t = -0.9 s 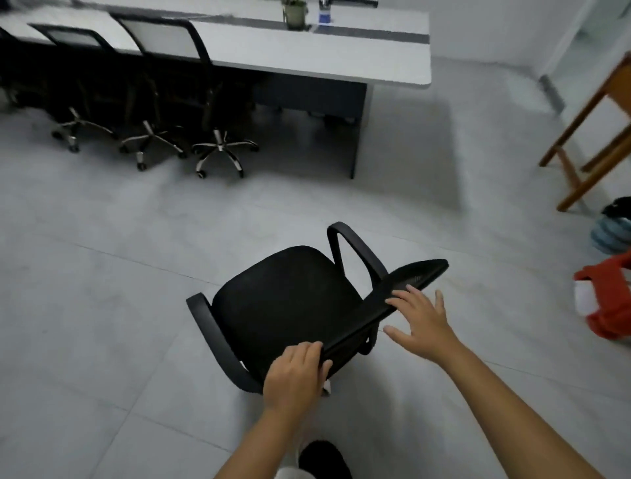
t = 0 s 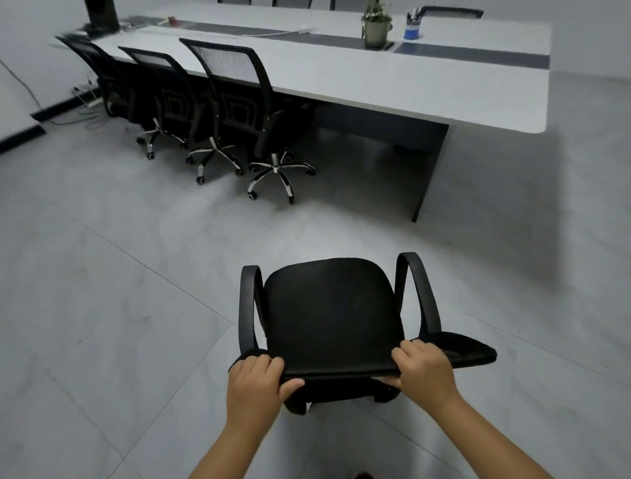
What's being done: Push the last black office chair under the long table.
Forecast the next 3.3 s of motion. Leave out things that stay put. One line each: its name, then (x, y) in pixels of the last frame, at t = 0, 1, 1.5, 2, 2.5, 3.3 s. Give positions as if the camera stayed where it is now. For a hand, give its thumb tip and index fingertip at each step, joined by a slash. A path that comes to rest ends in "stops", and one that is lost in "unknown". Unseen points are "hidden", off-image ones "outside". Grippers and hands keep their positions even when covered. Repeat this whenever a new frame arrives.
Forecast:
black office chair: (335, 331) (310, 153) (317, 123) (311, 116) (337, 101) (368, 94)
left hand: (305, 364)/(280, 380) (288, 144)/(278, 167) (290, 122)/(277, 139) (286, 111)/(274, 127) (322, 96)/(308, 108) (354, 77)/(341, 93)
right hand: (376, 382)/(403, 371) (342, 187)/(358, 176) (338, 134)/(356, 149) (327, 130)/(344, 149) (360, 106)/(375, 126) (391, 92)/(405, 109)

